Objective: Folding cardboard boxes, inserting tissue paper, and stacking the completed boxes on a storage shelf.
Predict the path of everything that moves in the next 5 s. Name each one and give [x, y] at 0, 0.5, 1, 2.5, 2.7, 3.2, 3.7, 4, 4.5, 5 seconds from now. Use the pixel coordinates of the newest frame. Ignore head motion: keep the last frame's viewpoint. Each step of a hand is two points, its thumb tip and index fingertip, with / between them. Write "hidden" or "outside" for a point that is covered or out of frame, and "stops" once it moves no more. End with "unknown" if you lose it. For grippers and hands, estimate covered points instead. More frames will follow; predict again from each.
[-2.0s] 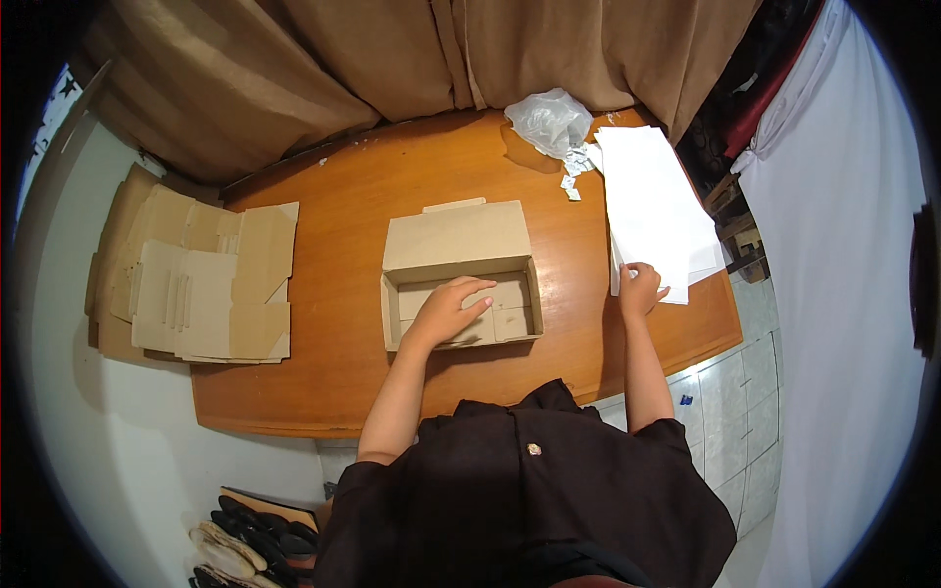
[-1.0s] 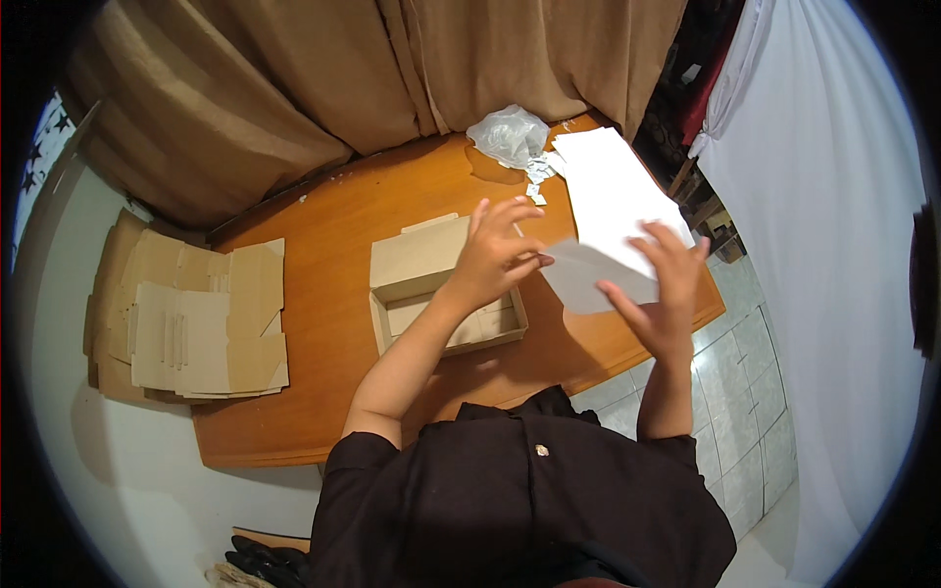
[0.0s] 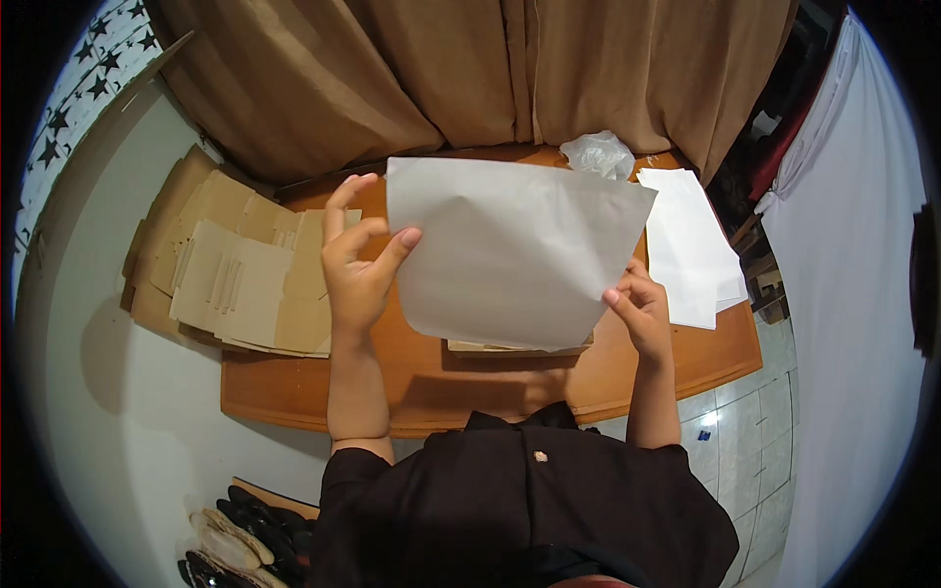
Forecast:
brown cardboard shoe box: [493, 347] [493, 347] [493, 347] [519, 291] stops
white tissue paper sheet: [515, 253] [520, 305] [515, 298] [523, 317] [523, 318] [530, 324] [524, 322] [532, 318] [524, 321] [523, 320]
small white silica gel packet: [618, 227] [618, 227] [618, 227] [618, 227] [618, 227] [618, 227] [618, 227] [618, 227] [609, 239] [619, 272]
left hand: [422, 236]/[406, 233] [467, 237]/[457, 238] [524, 310]/[543, 289] [496, 348]/[501, 333] [502, 345]/[503, 335] [514, 318]/[524, 284] [499, 332]/[505, 329] [507, 319]/[506, 312] [512, 335]/[505, 315] [494, 332]/[493, 310]
right hand: [604, 298]/[601, 299] [577, 275]/[582, 279] [568, 282]/[572, 284] [580, 308]/[595, 288] [573, 310]/[597, 282] [552, 319]/[580, 271] [559, 330]/[562, 327] [605, 266]/[604, 262] [609, 256]/[612, 244] [616, 287]/[616, 279]

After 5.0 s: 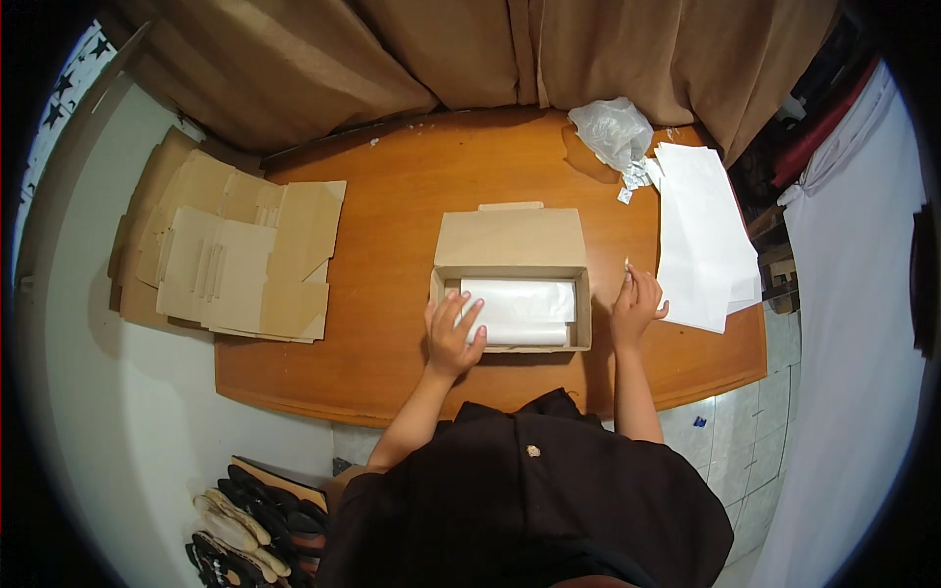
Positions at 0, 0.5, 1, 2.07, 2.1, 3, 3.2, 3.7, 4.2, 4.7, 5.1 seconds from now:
brown cardboard shoe box: [512, 281] [509, 282] [514, 274] [529, 316] [529, 318] [525, 323] [521, 318] [490, 305] [403, 351] outside hidden
small white silica gel packet: [628, 266] [512, 316] [512, 316] hidden hidden hidden hidden hidden hidden hidden hidden
left hand: [482, 328]/[481, 304] [457, 341]/[441, 312] [481, 347]/[444, 312] [490, 346]/[444, 306] [490, 348]/[449, 310] [477, 356]/[476, 339] [461, 340]/[459, 323] [484, 360]/[458, 337] [430, 419]/[391, 390] outside outside
right hand: [622, 282]/[623, 272] [564, 257]/[590, 228] [593, 241]/[624, 229] [567, 358]/[613, 315] [567, 360]/[607, 319] [594, 333]/[600, 313] [597, 304]/[595, 295] [554, 339]/[553, 311] [485, 404]/[480, 342] outside outside

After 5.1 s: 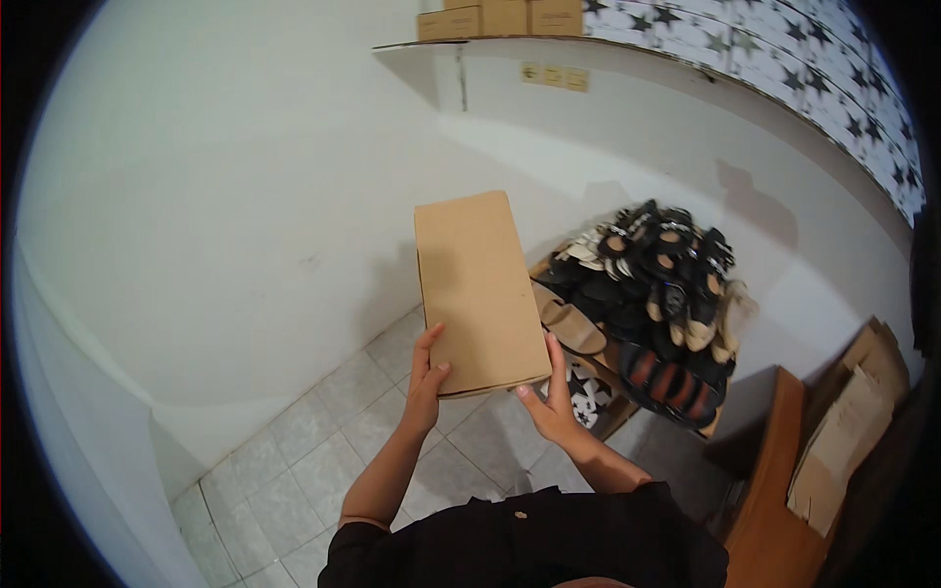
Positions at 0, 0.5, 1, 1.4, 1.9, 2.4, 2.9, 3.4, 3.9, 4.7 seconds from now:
brown cardboard shoe box: [479, 294] [419, 137] [398, 47] [384, 23] [418, 1] [423, 5] [414, 8] [414, 8] hidden hidden
left hand: [445, 366]/[442, 325] [378, 201]/[375, 165] [401, 80]/[358, 57] [380, 35]/[367, 22] [410, 10]/outside [426, 18]/[421, 4] [430, 95]/[432, 83] [506, 209]/[508, 211] [579, 336]/[584, 332] [743, 497]/[757, 490]
right hand: [519, 387]/[550, 335] [458, 212]/[471, 171] [429, 74]/[441, 43] [407, 38]/[404, 14] [430, 14]/outside [436, 19]/outside [456, 76]/[456, 64] [548, 255]/[551, 256] [576, 441]/[574, 449] [730, 558]/[746, 568]

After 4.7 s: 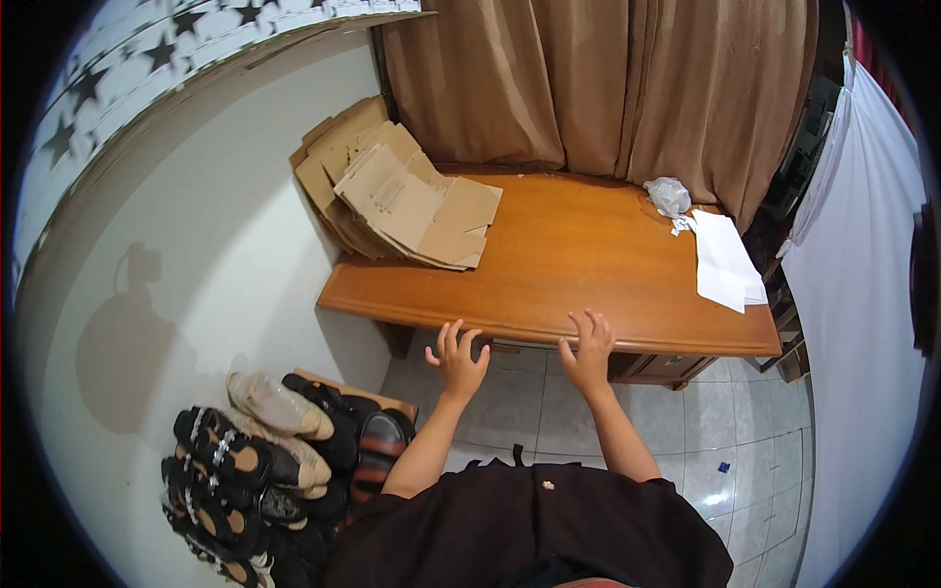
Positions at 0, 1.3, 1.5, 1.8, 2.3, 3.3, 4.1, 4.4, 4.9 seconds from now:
brown folding cardboard shoe box: [419, 207] [427, 201] [445, 198] [503, 182] [540, 235] [548, 244] [544, 211] [547, 208] [558, 213]
left hand: [486, 351]/[478, 335] [473, 264]/[468, 259] [465, 248]/[464, 245] [478, 225]/[479, 221] [490, 281]/[493, 276] [530, 282]/[510, 260] [539, 252]/[543, 245] [537, 234]/[540, 228] [540, 224]/[544, 216]
right hand: [564, 344]/[575, 318] [554, 310]/[557, 292] [554, 308]/[557, 291] [574, 276]/[577, 272] [635, 280]/[632, 283] [621, 280]/[622, 282] [619, 253]/[615, 256] [599, 249]/[598, 251] [620, 264]/[618, 260]

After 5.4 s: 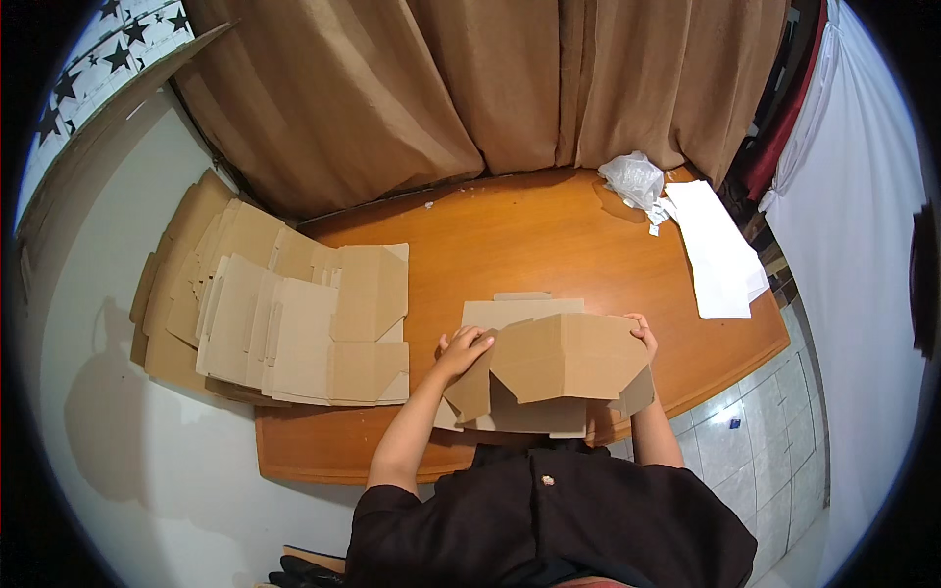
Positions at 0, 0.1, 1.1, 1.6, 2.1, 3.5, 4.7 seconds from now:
brown folding cardboard shoe box: [544, 365] [545, 369] [526, 361] [527, 362] [524, 356] [525, 361] [527, 369]
left hand: [491, 340]/[486, 336] [485, 336]/[485, 338] [436, 342]/[441, 347] [468, 387]/[464, 361] [468, 381]/[452, 350] [460, 371]/[444, 351] [440, 342]/[437, 354]
right hand: [635, 332]/[627, 319] [635, 331]/[626, 318] [590, 317]/[588, 322] [620, 344]/[619, 323] [603, 366]/[605, 327] [574, 355]/[598, 320] [600, 326]/[592, 342]

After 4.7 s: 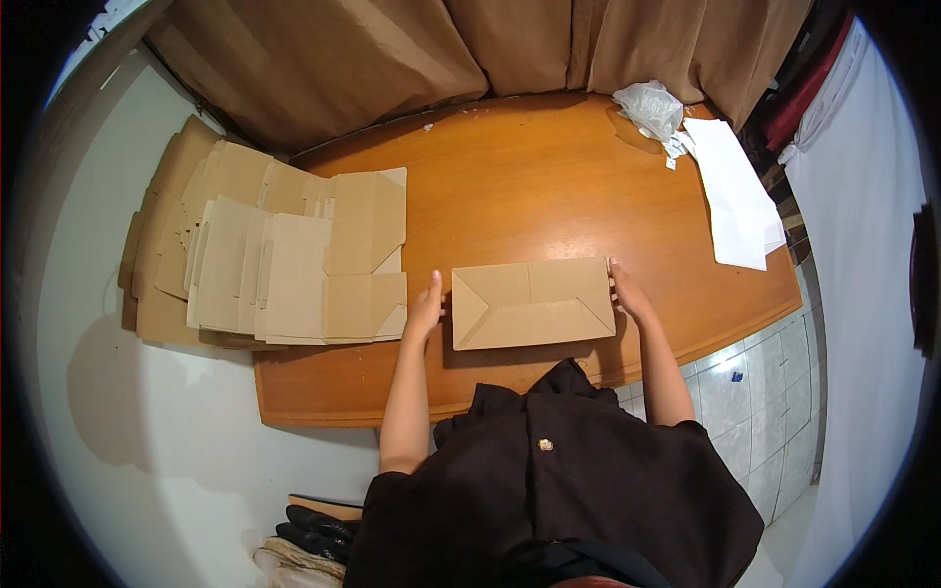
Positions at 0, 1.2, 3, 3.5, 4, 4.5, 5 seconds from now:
brown folding cardboard shoe box: [531, 303] [574, 262] [650, 229] stops
white tissue paper sheet: hidden [734, 195] [769, 238] [789, 244] [788, 180] [725, 231] [699, 233]
left hand: [438, 272]/[436, 284] [513, 311]/[498, 274] [711, 281]/[720, 261] [755, 223]/[753, 217] [724, 151]/[734, 142] [619, 292]/[630, 282] [596, 287]/[609, 279]
right hand: [610, 260]/[600, 276] [652, 291]/[653, 275] [732, 296]/[734, 290] [781, 281]/[781, 279] [797, 224]/[803, 213] [722, 293]/[720, 282] [704, 305]/[701, 287]

